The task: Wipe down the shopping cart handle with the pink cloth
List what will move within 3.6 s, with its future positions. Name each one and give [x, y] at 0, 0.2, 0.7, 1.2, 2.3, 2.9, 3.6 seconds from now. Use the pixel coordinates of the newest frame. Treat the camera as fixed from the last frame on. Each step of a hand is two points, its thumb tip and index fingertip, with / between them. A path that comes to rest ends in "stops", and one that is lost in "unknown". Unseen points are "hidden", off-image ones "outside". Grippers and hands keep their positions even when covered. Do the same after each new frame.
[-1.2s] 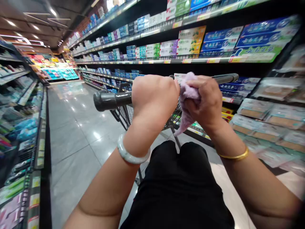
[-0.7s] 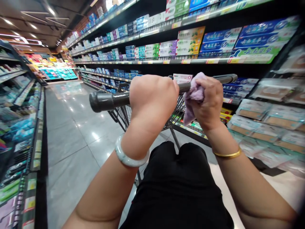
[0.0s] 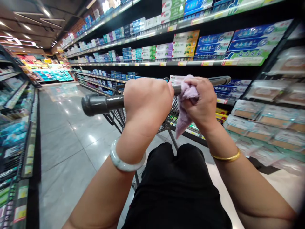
pink cloth: [186, 101] [177, 100] [184, 106] [178, 121] [146, 104] [141, 116] [141, 99]
grey wire shopping cart: [126, 116] [123, 117] [149, 119] [142, 119] [136, 127] [132, 128] [150, 108]
left hand: [168, 82]/[160, 95] [166, 83]/[160, 95] [139, 83]/[119, 100] [126, 86]/[121, 105] [124, 82]/[125, 91] [123, 81]/[121, 94] [123, 86]/[120, 100]
right hand: [182, 98]/[180, 84] [176, 102]/[170, 87] [182, 93]/[177, 86] [162, 86]/[161, 91] [146, 108]/[139, 91] [139, 124]/[132, 121] [137, 103]/[130, 94]

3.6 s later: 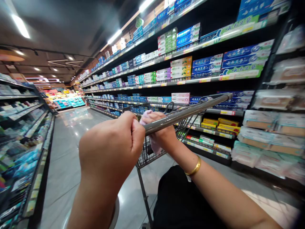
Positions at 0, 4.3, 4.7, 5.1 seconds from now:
pink cloth: [149, 124] [164, 137] [180, 134] [161, 124]
grey wire shopping cart: [160, 137] [178, 121] [185, 114] [159, 140]
left hand: [134, 120]/[131, 131] [158, 115]/[159, 118] [163, 110]/[164, 112] [138, 105]/[148, 118]
right hand: [146, 128]/[139, 120] [165, 139]/[162, 133] [179, 129]/[179, 121] [165, 123]/[157, 118]

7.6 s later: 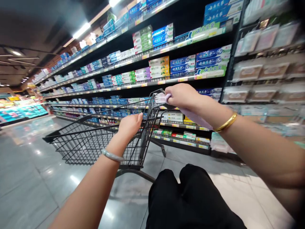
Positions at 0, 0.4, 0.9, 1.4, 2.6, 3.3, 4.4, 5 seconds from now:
pink cloth: [188, 114] [191, 121] [184, 114] [180, 101] [185, 111] [187, 120] [186, 123] [186, 123]
grey wire shopping cart: [110, 141] [108, 144] [110, 145] [116, 138] [135, 134] [135, 136] [141, 136] [144, 136]
left hand: [141, 114]/[140, 121] [149, 117]/[146, 120] [158, 114]/[152, 121] [163, 114]/[157, 123] [174, 114]/[165, 124] [179, 110]/[171, 118] stops
right hand: [170, 99]/[168, 99] [174, 97]/[173, 96] [179, 100]/[176, 97] [177, 109]/[181, 99] [189, 116]/[186, 105] [192, 123]/[188, 115] [189, 124]/[185, 122] [188, 125]/[185, 124]

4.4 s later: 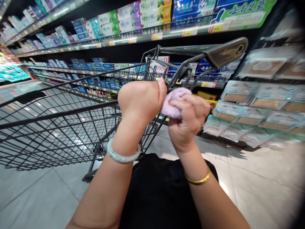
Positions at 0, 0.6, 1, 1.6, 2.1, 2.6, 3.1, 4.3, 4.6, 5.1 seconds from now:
pink cloth: [173, 104] [173, 105] [167, 107] [177, 102] [157, 113] [147, 120] [147, 121] [145, 120] [137, 129] [137, 126]
grey wire shopping cart: [91, 122] [95, 121] [96, 121] [90, 118] [83, 124] [84, 124] [84, 124] [80, 121] stops
left hand: [163, 79]/[154, 94] [162, 78]/[152, 94] [163, 79]/[155, 94] [167, 85]/[158, 95] [124, 94]/[124, 105] [124, 93]/[125, 104] [122, 93]/[124, 105] [119, 90]/[119, 105] stops
right hand: [177, 107]/[172, 103] [177, 108]/[172, 106] [171, 112]/[163, 109] [179, 107]/[172, 103] [161, 115]/[155, 112] [151, 125]/[144, 122] [152, 125]/[144, 123] [149, 126]/[142, 123] [136, 134]/[132, 132] [138, 132]/[132, 130]

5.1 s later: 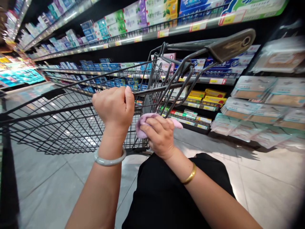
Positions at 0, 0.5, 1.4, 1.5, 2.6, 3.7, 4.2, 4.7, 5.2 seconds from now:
pink cloth: [145, 123] [144, 123] [139, 127] [139, 129] [138, 114] [135, 102] [132, 104] [137, 101] [128, 114]
grey wire shopping cart: [93, 118] [93, 118] [90, 118] [91, 118] [89, 117] [73, 120] [68, 122] [70, 121] [70, 122]
left hand: [128, 88]/[128, 102] [127, 89]/[128, 102] [129, 88]/[129, 103] [129, 89]/[129, 103] [130, 90]/[131, 102] [110, 100]/[112, 111] [108, 98]/[112, 111] [105, 100]/[113, 110] [102, 103]/[114, 106]
right hand: [145, 129]/[140, 127] [143, 129]/[139, 127] [139, 137]/[133, 133] [140, 136]/[135, 134] [138, 125]/[130, 122] [143, 113]/[132, 103] [145, 113]/[134, 104] [144, 114]/[132, 102] [139, 121]/[129, 114]

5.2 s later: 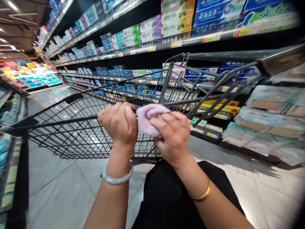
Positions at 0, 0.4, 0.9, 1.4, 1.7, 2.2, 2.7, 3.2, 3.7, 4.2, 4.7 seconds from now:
pink cloth: [150, 120] [149, 126] [147, 130] [145, 136] [148, 131] [145, 134] [142, 139] [145, 133] [153, 125] [156, 122] [157, 123]
right hand: [160, 126]/[152, 120] [154, 133]/[148, 129] [149, 138]/[143, 135] [144, 142]/[141, 140] [150, 138]/[144, 134] [146, 140]/[143, 139] [144, 143]/[140, 143] [147, 140]/[142, 138] [159, 132]/[152, 128] [163, 129]/[156, 124] [163, 130]/[156, 126]

